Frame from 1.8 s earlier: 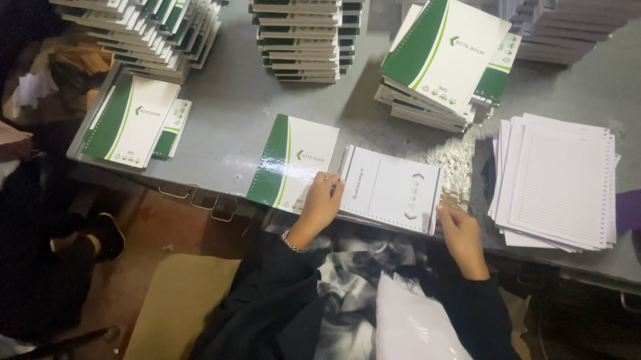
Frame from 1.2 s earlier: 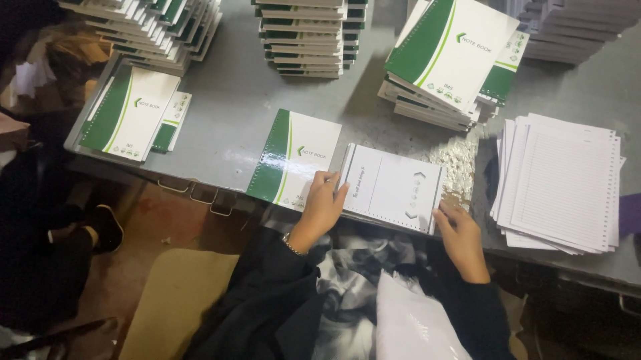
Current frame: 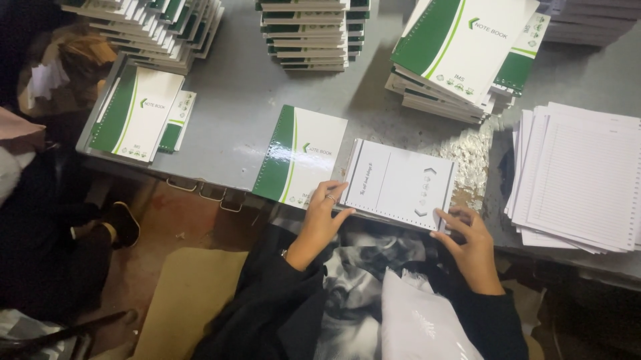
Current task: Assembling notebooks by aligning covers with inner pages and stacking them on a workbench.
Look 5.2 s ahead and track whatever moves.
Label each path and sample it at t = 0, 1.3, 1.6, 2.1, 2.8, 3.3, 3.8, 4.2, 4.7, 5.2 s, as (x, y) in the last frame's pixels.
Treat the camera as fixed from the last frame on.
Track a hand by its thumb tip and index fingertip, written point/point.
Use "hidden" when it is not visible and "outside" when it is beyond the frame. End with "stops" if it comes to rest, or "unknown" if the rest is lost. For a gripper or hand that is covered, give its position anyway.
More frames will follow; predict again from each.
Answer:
green and white notebook front cover: (299, 157) (299, 157) (299, 157) (299, 157) (301, 154) (321, 182) (406, 187) stops
left hand: (352, 210)/(346, 183) (351, 208)/(343, 185) (349, 208)/(342, 186) (349, 208)/(342, 187) (286, 204)/(284, 175) (331, 263)/(330, 205) (353, 180)/(346, 169) (355, 172)/(350, 162) stops
right hand: (433, 235)/(437, 210) (435, 234)/(438, 212) (435, 233)/(439, 212) (436, 233)/(440, 211) (459, 233)/(446, 227) (364, 231)/(368, 213) (456, 212)/(473, 193) (440, 201)/(464, 183) (434, 201)/(456, 186) (439, 201)/(454, 186)

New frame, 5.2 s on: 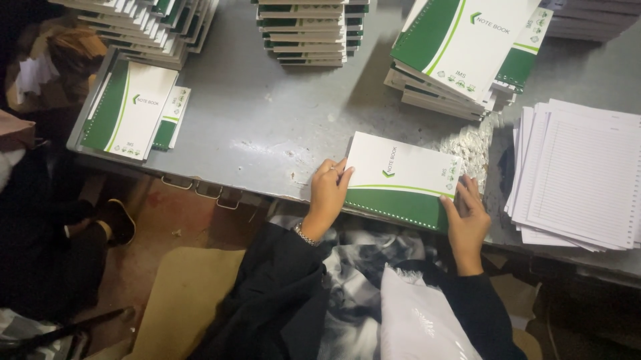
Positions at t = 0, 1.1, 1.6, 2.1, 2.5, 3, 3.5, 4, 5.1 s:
green and white notebook front cover: (403, 182) (397, 182) (397, 197) (396, 217) (406, 206) (405, 187) (381, 176) (224, 148) (128, 102)
left hand: (352, 170)/(346, 159) (343, 178)/(340, 180) (341, 197)/(340, 190) (343, 219)/(337, 215) (339, 213)/(341, 201) (340, 184)/(340, 171) (320, 187)/(323, 167) (149, 153)/(155, 144) (118, 136)/(112, 133)
right hand: (439, 198)/(454, 183) (460, 206)/(496, 193) (459, 220)/(492, 205) (445, 249)/(461, 246) (447, 240)/(460, 224) (445, 211)/(446, 211) (419, 216)/(440, 188) (258, 173)/(271, 147) (150, 118)/(173, 98)

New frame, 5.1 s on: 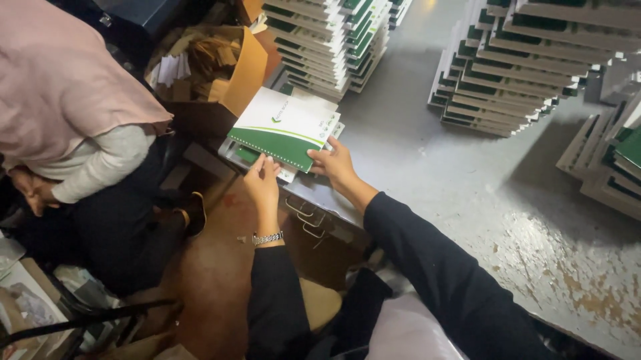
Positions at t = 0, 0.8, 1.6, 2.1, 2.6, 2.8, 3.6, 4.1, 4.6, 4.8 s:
green and white notebook front cover: (633, 148) (633, 148) (633, 148) (633, 148) (633, 148) outside (554, 264) (524, 275) (546, 289) (531, 265)
left hand: (270, 159)/(262, 154) (270, 162)/(262, 156) (276, 167)/(265, 157) (275, 166)/(264, 156) (264, 166)/(260, 157) (262, 166)/(261, 154) (522, 280)/(537, 287) (507, 289)/(490, 268) outside/(539, 301) (513, 329)/(521, 285)
right hand: (306, 150)/(324, 133) (308, 157)/(322, 145) (310, 155)/(325, 142) (310, 157)/(325, 145) (515, 169)/(517, 159) outside outside (584, 349)/(621, 329) outside/(624, 336) outside/(631, 353)

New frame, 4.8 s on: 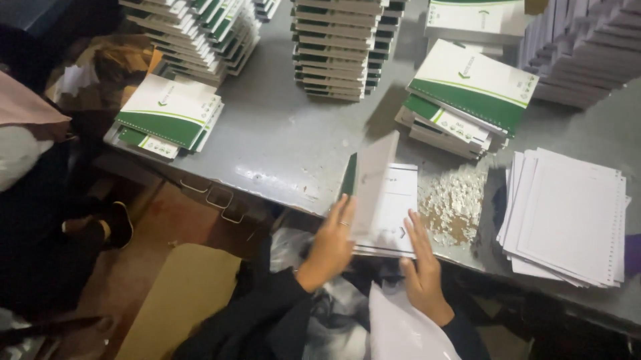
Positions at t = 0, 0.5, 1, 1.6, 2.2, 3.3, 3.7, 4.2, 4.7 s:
green and white notebook front cover: (369, 187) (291, 186) (298, 185) stops
block of punched notebook pages: (391, 209) (391, 209) (391, 209) (384, 199) (333, 217) (389, 226) (386, 219) (394, 219) (388, 214)
white punched notebook back cover: hidden hidden hidden hidden (405, 201) (380, 168) stops
left hand: (353, 237)/(353, 199) (292, 214)/(294, 228) (329, 229)/(337, 240) (366, 208)/(379, 200) (317, 218)/(314, 205) (363, 227)/(363, 210) (364, 214)/(363, 196) (406, 205)/(408, 204) (407, 204)/(413, 206)
right hand: (403, 258)/(405, 221) (413, 255)/(403, 267) (425, 255)/(413, 251) (410, 257)/(415, 257) (466, 230)/(460, 224) (414, 239)/(410, 224) (409, 236)/(414, 243) (435, 223)/(417, 213) (403, 220)/(429, 198)

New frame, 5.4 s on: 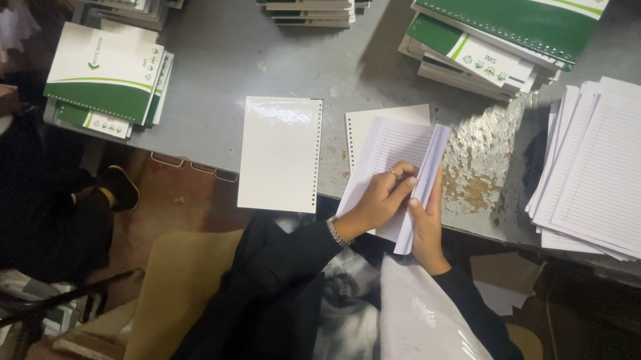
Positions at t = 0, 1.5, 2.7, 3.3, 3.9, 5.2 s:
left hand: (415, 176)/(422, 175) (412, 177)/(414, 160) (416, 181)/(426, 175) (420, 183)/(425, 176) (407, 176)/(425, 172) (418, 183)/(423, 156)

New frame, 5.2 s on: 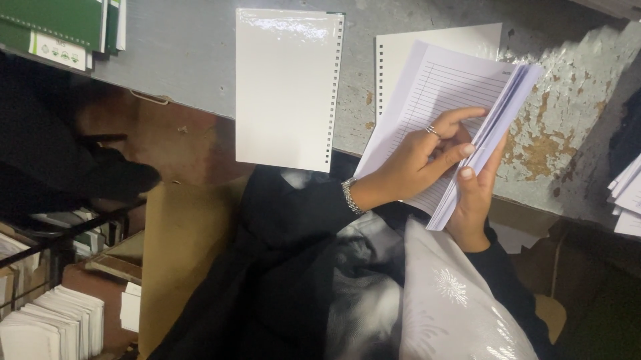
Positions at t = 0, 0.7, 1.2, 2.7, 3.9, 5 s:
block of punched notebook pages: (446, 133) (445, 132) (445, 132) (447, 132) (447, 132) (444, 146)
left hand: (470, 148)/(482, 109) (466, 144)/(484, 116) (468, 149)/(483, 117) (469, 150)/(486, 118) (471, 149)/(480, 121) (473, 146)/(469, 140)
right hand: (458, 169)/(504, 122) (456, 166)/(504, 123) (465, 166)/(509, 123) (463, 165)/(505, 123) (468, 165)/(508, 121) (476, 168)/(513, 121)

